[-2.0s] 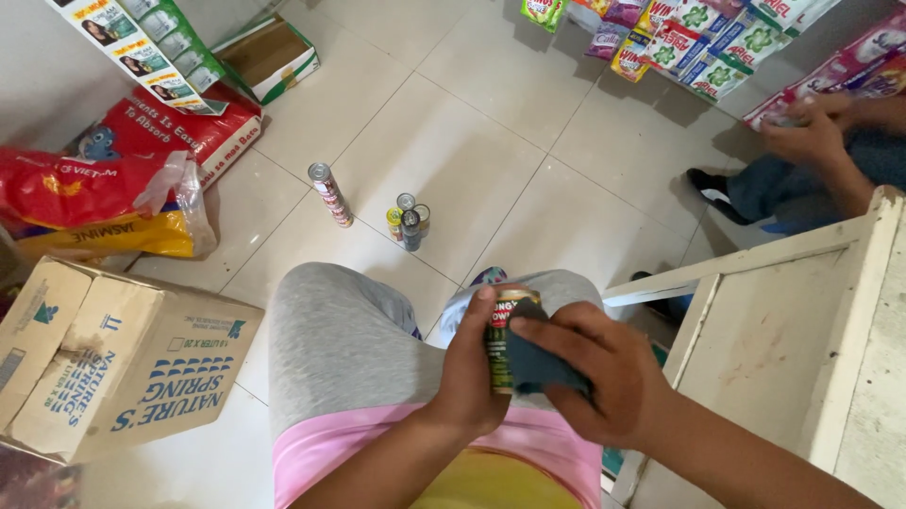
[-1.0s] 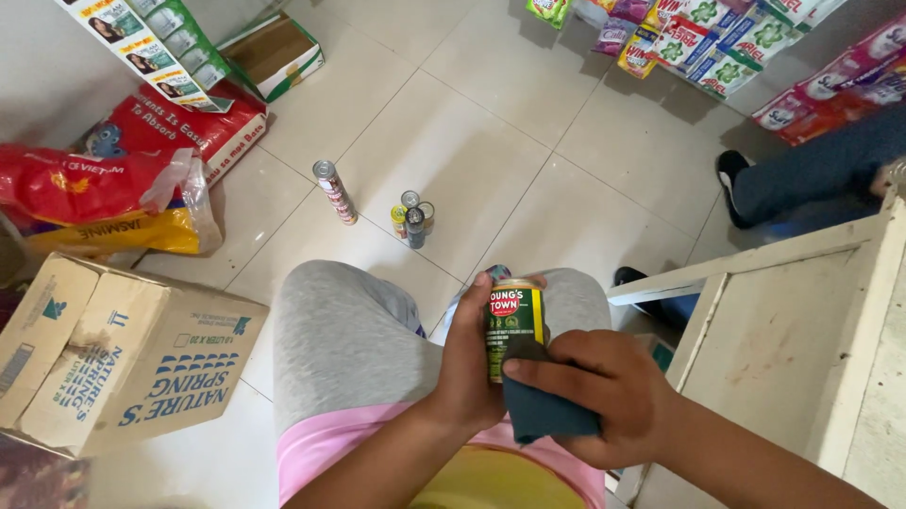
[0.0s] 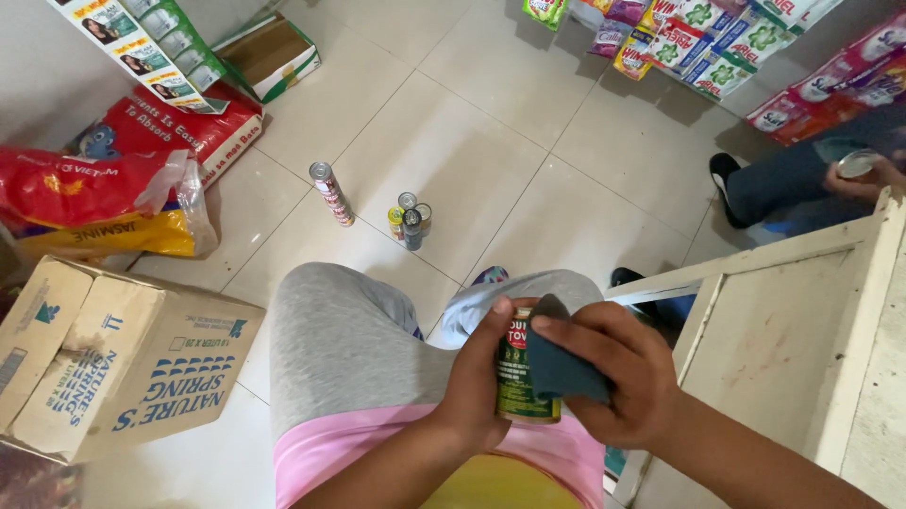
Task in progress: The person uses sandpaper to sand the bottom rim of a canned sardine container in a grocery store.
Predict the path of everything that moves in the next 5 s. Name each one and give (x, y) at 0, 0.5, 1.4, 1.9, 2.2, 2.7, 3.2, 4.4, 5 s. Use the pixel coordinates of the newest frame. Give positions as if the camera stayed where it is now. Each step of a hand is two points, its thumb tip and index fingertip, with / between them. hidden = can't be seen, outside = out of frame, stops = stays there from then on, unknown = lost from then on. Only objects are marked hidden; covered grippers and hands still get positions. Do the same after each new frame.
green and yellow sardine can: (527, 363) (508, 342) (511, 339) (542, 362) (518, 347) (508, 343) (520, 335) (523, 331) (526, 345)
folded dark blue-gray sandpaper: (562, 359) (540, 403) (538, 403) (569, 338) (549, 375) (534, 402) (549, 394) (547, 386) (561, 351)
left hand: (500, 301)/(545, 307) (467, 285)/(522, 296) (472, 282)/(517, 290) (501, 303)/(540, 309) (486, 289)/(526, 307) (467, 283)/(514, 309) (487, 292)/(514, 296) (490, 292)/(538, 290) (500, 300)/(526, 298)
right hand: (579, 378)/(553, 317) (539, 434)/(518, 368) (529, 438)/(512, 373) (582, 374)/(545, 315) (562, 397)/(535, 328) (523, 437)/(510, 369) (534, 414)/(528, 359) (541, 425)/(525, 348) (566, 370)/(549, 310)

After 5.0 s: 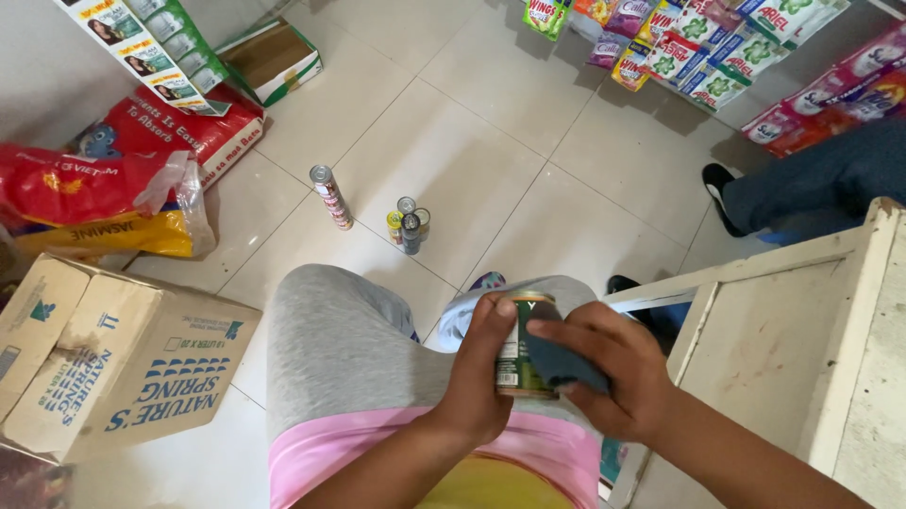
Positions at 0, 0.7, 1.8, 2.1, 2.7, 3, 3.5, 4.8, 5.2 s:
green and yellow sardine can: (525, 348) (527, 353) (515, 335) (529, 278) (556, 6) outside outside outside outside
folded dark blue-gray sandpaper: (561, 353) (560, 363) (541, 349) (557, 298) outside outside outside outside outside
left hand: (501, 303)/(526, 301) (503, 300)/(545, 319) (483, 284)/(528, 303) (502, 230)/(542, 253) outside outside outside outside outside
right hand: (566, 373)/(549, 312) (573, 397)/(541, 340) (550, 386)/(521, 324) (563, 327)/(537, 265) (599, 23)/outside outside outside outside outside

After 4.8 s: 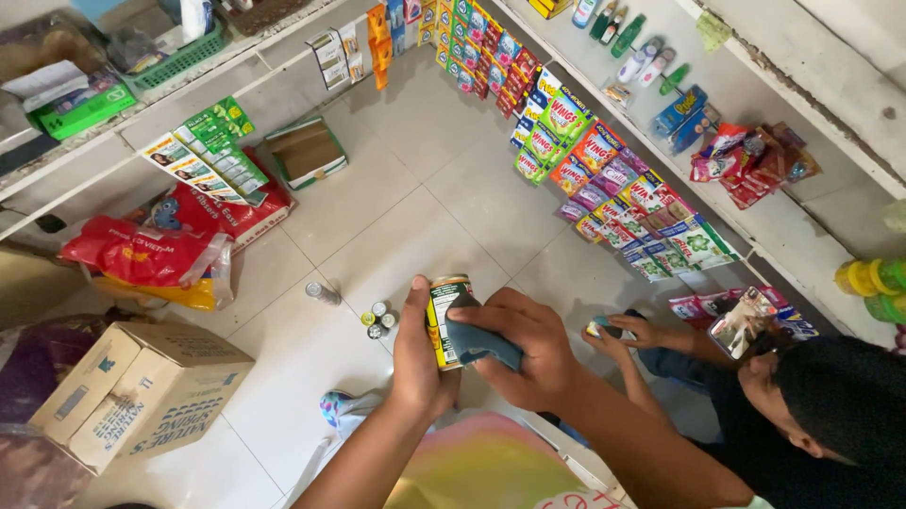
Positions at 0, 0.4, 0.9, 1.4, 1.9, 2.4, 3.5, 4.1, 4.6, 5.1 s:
green and yellow sardine can: (452, 322) (456, 325) (445, 324) (373, 321) (356, 336) (382, 343) (349, 433) outside (370, 488) outside
folded dark blue-gray sandpaper: (478, 335) (483, 338) (480, 349) (381, 340) (359, 304) (382, 344) (343, 420) outside outside outside
left hand: (413, 281)/(457, 291) (418, 283)/(461, 291) (407, 282)/(456, 295) (338, 283)/(379, 295) (341, 286)/(372, 305) (370, 304)/(396, 319) (333, 394)/(362, 397) outside (352, 449)/(385, 470) (348, 490)/(381, 501)
right hand: (476, 359)/(461, 311) (479, 359)/(465, 312) (474, 374)/(456, 326) (377, 356)/(365, 309) (363, 321)/(350, 276) (388, 369)/(375, 325) (346, 434)/(335, 405) outside outside outside

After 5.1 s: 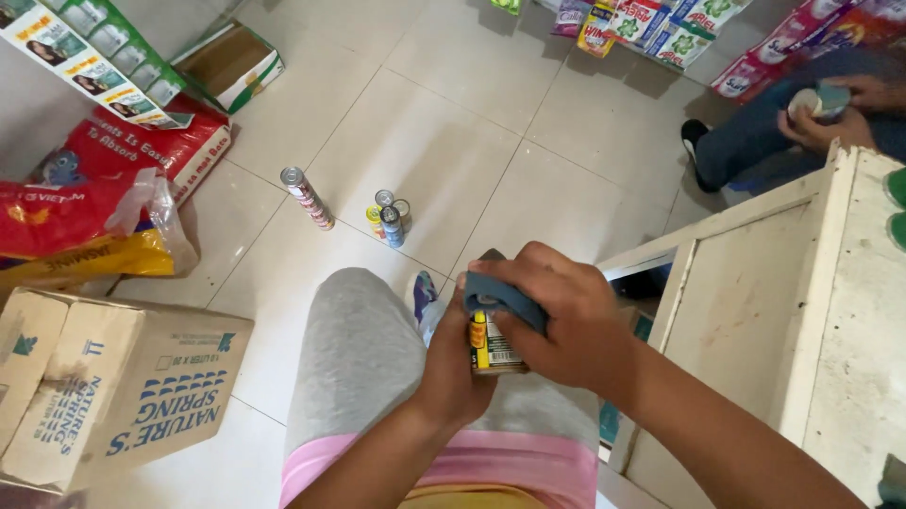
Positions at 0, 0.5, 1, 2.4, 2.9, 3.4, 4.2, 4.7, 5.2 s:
green and yellow sardine can: (497, 327) (464, 377) (461, 383) (473, 383) (487, 390) (469, 378) (486, 389) (472, 381) (492, 395)
folded dark blue-gray sandpaper: (501, 293) (468, 354) (455, 391) (478, 385) (491, 366) (470, 420) (479, 400) (468, 421) (495, 367)
left hand: (457, 280)/(507, 278) (426, 316)/(473, 332) (421, 329)/(478, 342) (436, 325)/(497, 335) (444, 326)/(502, 336) (430, 323)/(482, 340) (451, 328)/(503, 343) (436, 326)/(488, 348) (453, 337)/(509, 350)
right hand: (496, 310)/(479, 265) (479, 385)/(445, 331) (458, 424)/(425, 368) (479, 398)/(462, 347) (481, 399)/(461, 341) (465, 448)/(441, 394) (471, 429)/(451, 375) (459, 439)/(450, 387) (482, 382)/(471, 337)

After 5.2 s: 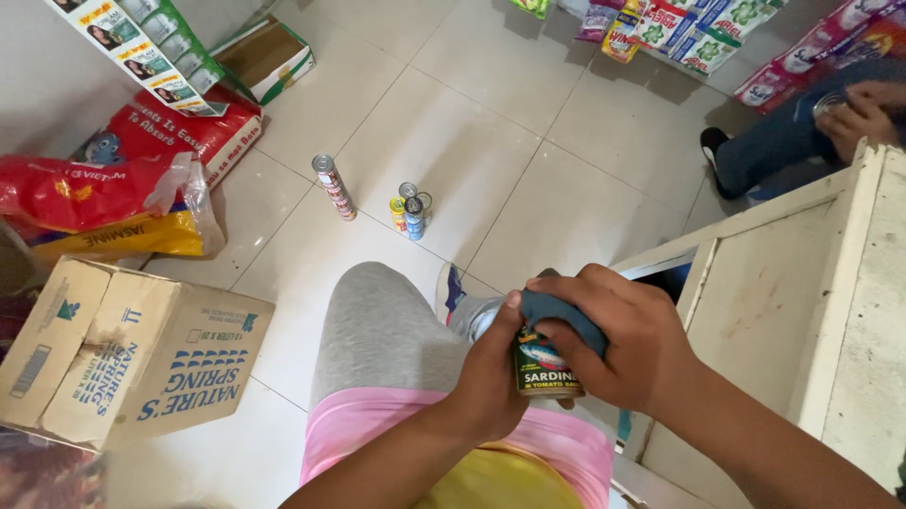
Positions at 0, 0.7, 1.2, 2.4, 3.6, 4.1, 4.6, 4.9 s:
green and yellow sardine can: (546, 351) (548, 353) (530, 328) (540, 337) (518, 328) (534, 343) (525, 337) (534, 350)
folded dark blue-gray sandpaper: (561, 312) (561, 299) (539, 341) (559, 300) (531, 358) (547, 317) (539, 380) (549, 332)
left hand: (511, 293)/(563, 309) (515, 301)/(559, 318) (494, 282)/(542, 299) (498, 286)/(543, 297) (476, 280)/(539, 288) (495, 286)/(545, 296) (482, 287)/(544, 297) (498, 288)/(548, 308)
right hand: (546, 328)/(539, 282) (542, 315)/(539, 275) (528, 364)/(521, 315) (552, 325)/(533, 279) (525, 385)/(510, 335) (538, 338)/(524, 291) (542, 403)/(502, 354) (543, 357)/(527, 301)

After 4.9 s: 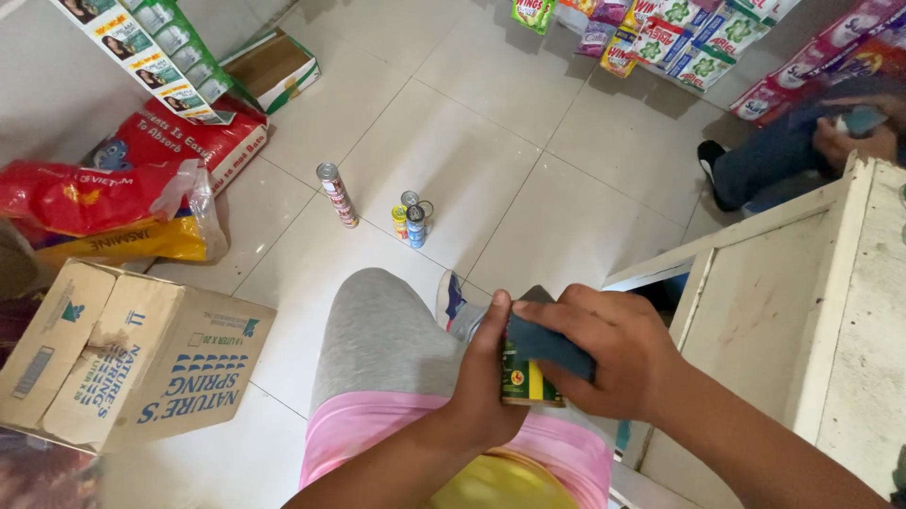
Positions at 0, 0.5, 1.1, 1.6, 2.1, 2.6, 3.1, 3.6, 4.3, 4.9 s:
green and yellow sardine can: (532, 356) (534, 356) (520, 342) (519, 346) (541, 362) (521, 342) (530, 358) (534, 355) stops
folded dark blue-gray sandpaper: (546, 338) (548, 341) (535, 387) (527, 360) (557, 318) (531, 391) (542, 337) (544, 347) (539, 380) (537, 385)
left hand: (496, 294)/(546, 314) (496, 293)/(547, 317) (484, 286)/(540, 312) (477, 293)/(534, 307) (502, 298)/(552, 305) (485, 281)/(552, 308) (495, 291)/(544, 312) stops
right hand: (541, 363)/(525, 307) (545, 377)/(520, 316) (537, 417)/(504, 361) (525, 377)/(506, 321) (542, 345)/(527, 298) (536, 420)/(496, 371) (539, 356)/(525, 305) (542, 380)/(514, 325) (544, 407)/(507, 358) (532, 404)/(514, 349)

